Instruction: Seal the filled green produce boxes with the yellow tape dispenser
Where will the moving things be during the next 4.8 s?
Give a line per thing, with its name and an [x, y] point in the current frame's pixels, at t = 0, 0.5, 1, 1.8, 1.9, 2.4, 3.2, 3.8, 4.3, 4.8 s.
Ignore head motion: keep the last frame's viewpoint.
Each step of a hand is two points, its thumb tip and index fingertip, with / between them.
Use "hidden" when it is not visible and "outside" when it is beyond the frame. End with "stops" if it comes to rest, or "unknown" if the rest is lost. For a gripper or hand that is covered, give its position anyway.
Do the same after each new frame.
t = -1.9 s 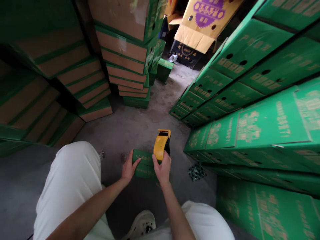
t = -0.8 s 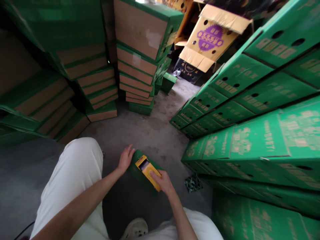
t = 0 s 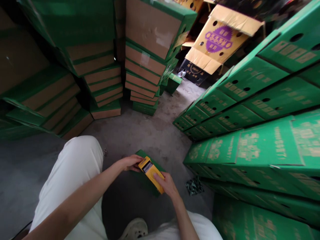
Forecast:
yellow tape dispenser: [152, 173] [154, 173] [155, 174] [151, 175] [151, 175] [151, 176] [164, 190] [177, 201] [188, 212] [179, 203]
green produce box: [147, 172] [147, 172] [147, 172] [147, 172] [147, 172] [146, 173] [153, 174] [151, 176] [149, 176] [148, 177]
left hand: [146, 159]/[146, 162] [147, 163]/[147, 161] [149, 161]/[148, 161] [128, 148]/[128, 149] [128, 148]/[129, 150] [132, 153]/[130, 151] [145, 162]/[144, 151] [153, 199]/[163, 180] [155, 200]/[166, 186] [150, 199]/[165, 184]
right hand: [154, 175]/[154, 180] [156, 175]/[156, 181] [157, 175]/[156, 180] [153, 174]/[158, 184] [152, 173]/[158, 183] [151, 172]/[156, 182] [164, 186]/[168, 196] [177, 200]/[181, 208] [185, 210]/[189, 214] [178, 198]/[182, 200]

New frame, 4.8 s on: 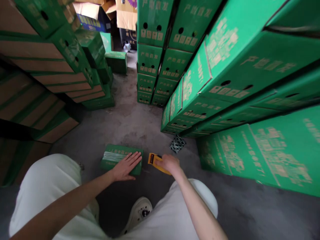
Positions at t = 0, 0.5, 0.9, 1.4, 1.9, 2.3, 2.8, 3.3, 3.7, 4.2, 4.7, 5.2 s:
yellow tape dispenser: [159, 163] [150, 156] [135, 161] [143, 171] [143, 172] [143, 172] [153, 179] [124, 158] [120, 154] [135, 178] [119, 153] [111, 141]
green produce box: [122, 160] [121, 155] [122, 158] [122, 158] [122, 158] [123, 157] [122, 157] [112, 150] [112, 147] [115, 149] [111, 142] [105, 132]
left hand: [133, 177]/[141, 156] [130, 161]/[120, 145] [118, 152]/[120, 154] [106, 139]/[106, 140] [115, 142]/[115, 144] [125, 148]/[119, 139] [125, 148]/[117, 138] [106, 133]/[103, 129] [108, 133]/[109, 133] [112, 135]/[113, 137] [105, 123]/[105, 127] [96, 121]/[96, 128]
right hand: [156, 160]/[162, 160] [147, 154]/[151, 162] [132, 162]/[138, 166] [136, 170]/[140, 176] [136, 171]/[141, 177] [136, 169]/[141, 176] [145, 176]/[148, 181] [119, 155]/[123, 162] [114, 149]/[117, 156] [126, 172]/[129, 182] [112, 147]/[115, 156] [105, 137]/[109, 147]

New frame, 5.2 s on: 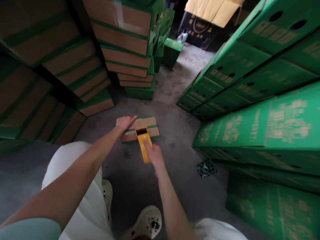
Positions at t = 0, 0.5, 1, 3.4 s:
yellow tape dispenser: [145, 144] [145, 152] [157, 158] [185, 197]
left hand: [136, 118]/[130, 122] [136, 116]/[131, 121] [139, 117]/[133, 120] [157, 164]/[158, 165]
right hand: [145, 141]/[143, 151] [145, 144]/[143, 154] [153, 159]/[158, 158] [271, 166]/[262, 158]

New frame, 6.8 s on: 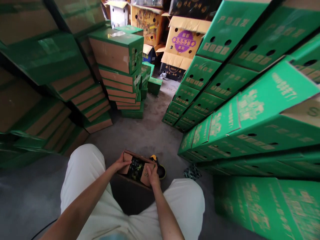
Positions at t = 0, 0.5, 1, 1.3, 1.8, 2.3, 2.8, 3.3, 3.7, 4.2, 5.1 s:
green produce box: [136, 171] [134, 169] [133, 170] [134, 167] [134, 168] [135, 167] [135, 168] [135, 166] [133, 165] [135, 165] [137, 164]
left hand: [132, 160]/[127, 150] [124, 160]/[129, 152] [124, 156]/[128, 150] [125, 155]/[128, 150] [130, 160]/[128, 156] [128, 163]/[128, 156] [126, 166]/[127, 157] unknown
right hand: [149, 166]/[154, 163] [132, 170]/[132, 165] [129, 165]/[126, 165] [128, 162]/[127, 154] [146, 174]/[146, 173] [134, 181]/[140, 173] [132, 182]/[140, 173] [137, 168]/[143, 166] [135, 154]/[136, 149] [128, 171]/[131, 159] [148, 159]/[156, 158]

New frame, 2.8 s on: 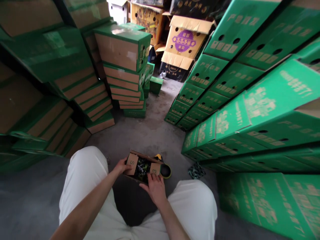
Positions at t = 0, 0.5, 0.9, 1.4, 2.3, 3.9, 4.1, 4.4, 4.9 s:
yellow tape dispenser: [163, 168] [163, 168] [163, 168] [163, 168] [163, 168] hidden [166, 164] [159, 161] [142, 166]
right hand: [140, 184]/[147, 175] [144, 169]/[150, 167] [142, 155]/[142, 150] [136, 173]/[138, 161] [155, 160]/[162, 159] unknown

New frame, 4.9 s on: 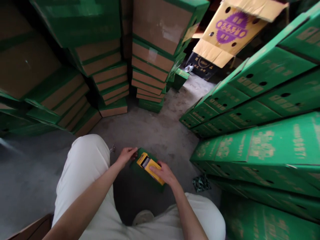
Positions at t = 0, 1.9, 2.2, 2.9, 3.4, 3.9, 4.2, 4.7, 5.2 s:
yellow tape dispenser: [150, 167] [153, 170] [165, 186] [172, 194] [177, 195] [172, 188] [179, 195] [180, 184] [162, 184]
green produce box: [147, 170] [148, 170] [150, 171] [150, 174] [149, 173] [149, 173] [149, 174] [150, 175] [152, 179]
left hand: [138, 149]/[138, 152] [136, 149]/[135, 149] [141, 152]/[139, 150] [155, 193]/[163, 177] [158, 197]/[169, 182] unknown
right hand: [151, 167]/[152, 167] [151, 167]/[158, 172] [163, 181]/[168, 188] [176, 196]/[180, 200] [181, 199]/[184, 202] [171, 187]/[174, 186] [181, 193]/[186, 196] [186, 184]/[181, 190] [166, 187]/[163, 189]

